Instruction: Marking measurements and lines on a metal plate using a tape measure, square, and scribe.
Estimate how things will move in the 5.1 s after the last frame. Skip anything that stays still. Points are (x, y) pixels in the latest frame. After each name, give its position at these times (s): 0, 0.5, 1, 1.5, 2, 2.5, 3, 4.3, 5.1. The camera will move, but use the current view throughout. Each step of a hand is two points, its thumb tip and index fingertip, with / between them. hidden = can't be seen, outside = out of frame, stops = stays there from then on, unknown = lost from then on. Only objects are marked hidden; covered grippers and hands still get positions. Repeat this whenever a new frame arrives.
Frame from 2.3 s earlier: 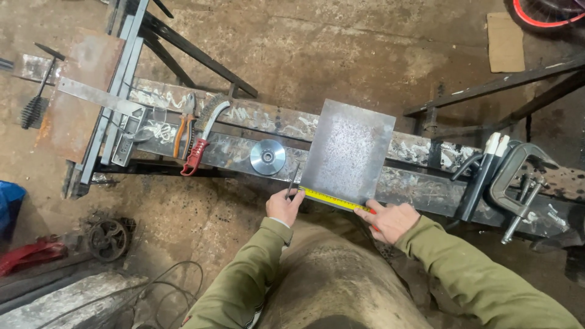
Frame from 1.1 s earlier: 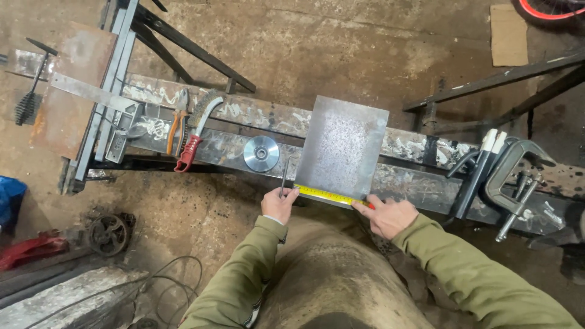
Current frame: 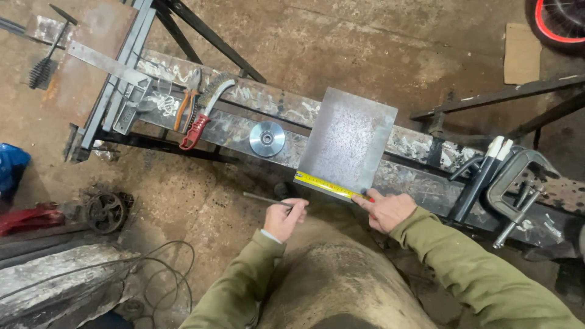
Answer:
gray rectangular metal plate: (347, 143) (347, 143) (347, 143) (347, 143) (347, 143) (347, 143) (347, 143) (357, 136) (356, 128)
red tape measure with yellow blade: (372, 200) (373, 200) (372, 201) (374, 201) (373, 202) (373, 201) (374, 201) (377, 194) (378, 181)
thin metal scribe: (272, 201) (288, 206) (283, 209) (291, 211) (304, 213) (306, 213) (303, 213) (299, 201) (336, 185)
left hand: (302, 206)/(305, 205) (315, 202)/(315, 198) (311, 206)/(311, 203) (315, 205)/(314, 201) (326, 200)/(325, 195) (328, 200)/(327, 194) (324, 203)/(323, 199) (319, 194)/(326, 200) (340, 185)/(328, 185)
right hand: (373, 219)/(355, 196) (374, 216)/(355, 196) (375, 217)/(356, 197) (375, 217)/(357, 198) (375, 215)/(357, 197) (376, 214)/(357, 196) (376, 214)/(357, 196) (378, 209)/(360, 188) (380, 196)/(365, 176)

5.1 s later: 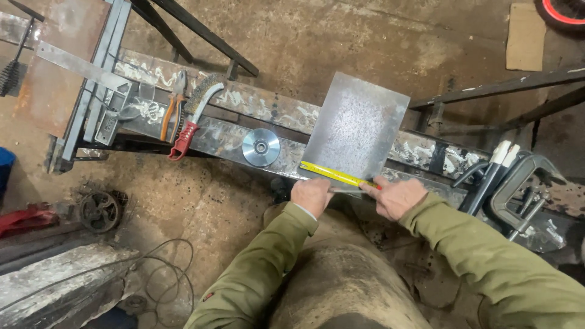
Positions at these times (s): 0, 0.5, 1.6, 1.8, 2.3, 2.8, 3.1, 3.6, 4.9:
gray rectangular metal plate: (355, 133) (351, 117) (354, 118) (354, 117) (353, 115) (353, 116) (357, 112) stops
red tape measure with yellow blade: (378, 187) (380, 165) (375, 168) (376, 167) (379, 167) (389, 170) stops
thin metal scribe: (335, 191) (344, 169) (325, 103) (325, 103) (322, 103) (321, 102) (321, 102) (285, 171) (321, 183)
left hand: (338, 191)/(326, 191) (344, 173)/(329, 172) (325, 131)/(313, 108) (325, 130)/(313, 107) (325, 130)/(310, 109) (326, 130)/(310, 109) (327, 130)/(308, 108) (292, 155)/(301, 162) (335, 169)/(337, 159)
right hand: (380, 204)/(364, 182) (381, 180)/(367, 161) (380, 186)/(362, 164) (379, 185)/(362, 161) (383, 183)/(365, 161) (392, 186)/(374, 164) stops

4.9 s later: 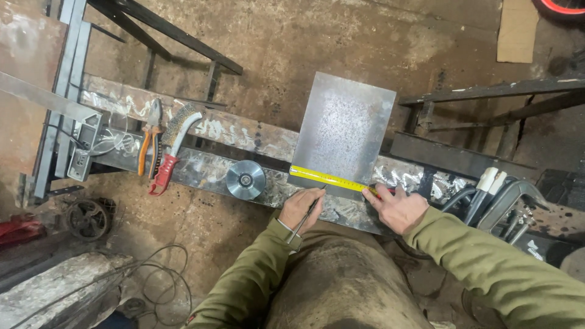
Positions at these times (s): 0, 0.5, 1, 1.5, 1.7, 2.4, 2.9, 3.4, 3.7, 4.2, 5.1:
thin metal scribe: (305, 217) (307, 217) (310, 219) (311, 218) (309, 218) (308, 218) (311, 222) (293, 207) (292, 100) (286, 91) (318, 221)
left hand: (321, 200)/(322, 192) (322, 200)/(323, 191) (325, 199)/(326, 188) (324, 199)/(325, 191) (323, 200)/(323, 193) (324, 198)/(325, 188) (327, 196)/(326, 191) (302, 173)/(303, 171) (310, 99)/(297, 98) (301, 85)/(291, 97) (322, 211)/(319, 203)

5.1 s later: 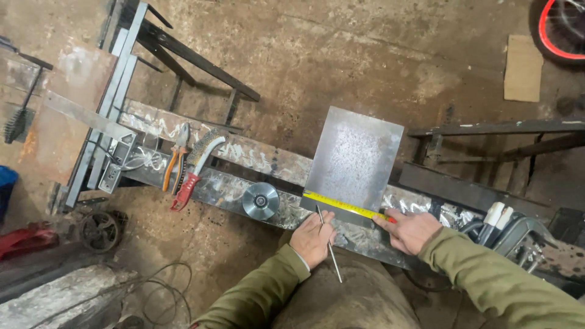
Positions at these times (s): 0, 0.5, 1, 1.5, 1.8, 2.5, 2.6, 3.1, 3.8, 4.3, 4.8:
gray rectangular metal plate: (353, 166) (353, 166) (353, 166) (353, 166) (353, 166) (353, 166) (360, 164) (361, 161) (349, 184) stops
red tape measure with yellow blade: (391, 220) (407, 156) (409, 156) (408, 156) (408, 157) (415, 159) (412, 163) (409, 157) (396, 148) (395, 179) (400, 187)
thin metal scribe: (329, 243) (328, 242) (326, 238) (324, 232) (324, 232) (329, 217) (328, 214) (315, 196) (309, 227) (307, 218) (309, 212)
left hand: (333, 234)/(331, 225) (333, 233)/(330, 224) (332, 230)/(329, 219) (332, 223)/(327, 214) (331, 224)/(328, 214) (341, 214)/(330, 213) (338, 212)/(327, 204) (332, 212)/(317, 191) (326, 234)/(305, 217) (320, 211)/(318, 207) (326, 202)/(330, 202)
right hand: (393, 237)/(374, 215) (404, 175)/(391, 154) (409, 169)/(394, 151) (408, 170)/(395, 151) (408, 171)/(396, 153) (412, 176)/(402, 157) (412, 177)/(402, 160) (405, 167)/(400, 154) (390, 154)/(385, 146) (395, 191)/(390, 176) (397, 192)/(396, 178)

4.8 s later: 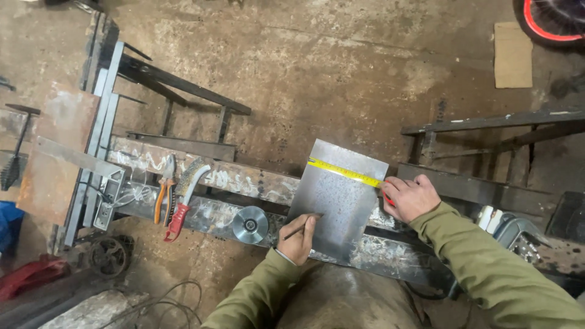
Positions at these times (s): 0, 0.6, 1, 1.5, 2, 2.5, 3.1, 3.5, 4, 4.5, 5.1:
red tape measure with yellow blade: (389, 195) (393, 207) (396, 205) stops
thin metal scribe: (298, 229) (310, 237) (307, 235) (303, 235) (307, 198) (321, 195) (323, 196) (327, 198) (325, 198) (328, 199) (327, 204)
left hand: (314, 219)/(318, 217) (323, 226)/(324, 218) (322, 223)/(324, 216) (319, 222)/(322, 217) (328, 200)/(325, 197) (345, 188)/(346, 182) (346, 187)/(347, 180) (348, 187)/(346, 181) (347, 188)/(345, 184) (349, 188)/(349, 182) (345, 191)/(341, 190)
right hand: (387, 200)/(385, 186) (389, 214)/(394, 197) (395, 220)/(385, 200) stops

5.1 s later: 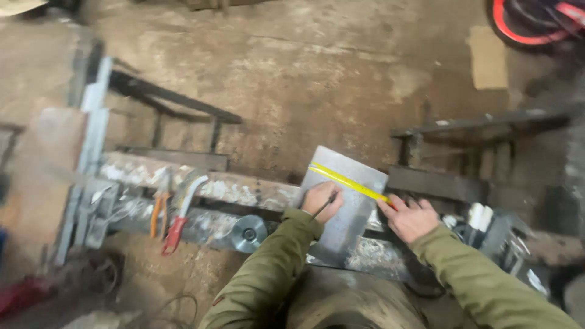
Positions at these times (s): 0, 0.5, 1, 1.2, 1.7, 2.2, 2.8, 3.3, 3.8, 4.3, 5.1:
gray rectangular metal plate: (338, 205) (338, 205) (338, 205) (338, 205) (338, 205) (338, 205) (341, 194) (344, 207) (334, 216) (333, 216) (327, 217)
red tape measure with yellow blade: (391, 204) hidden hidden hidden (419, 247) stops
thin metal scribe: (324, 206) (232, 240) (98, 232) (100, 218) hidden hidden (340, 122) (349, 152) (291, 179) (288, 240) (291, 226)
metal try square: (97, 186) (97, 186) (97, 186) (115, 159) outside (302, 254) (344, 309) (332, 280) (345, 244) (357, 210) (345, 194)
left hand: (341, 192)/(337, 192) (243, 234)/(237, 237) (111, 225)/(112, 231) (118, 213)/(126, 215) outside (222, 265)/(231, 259) (338, 144)/(336, 121) (336, 166)/(346, 153) (290, 195)/(288, 191) (288, 244)/(280, 250) (293, 241)/(280, 236)
right hand: (394, 219)/(381, 200) (409, 216)/(413, 190) (371, 222)/(376, 211) (304, 235)/(307, 223) (217, 263)/(215, 256) (245, 300)/(258, 260) outside/(340, 327) (317, 317)/(332, 299) (425, 320)/(436, 300) (379, 181)/(385, 179) (355, 181)/(370, 165)

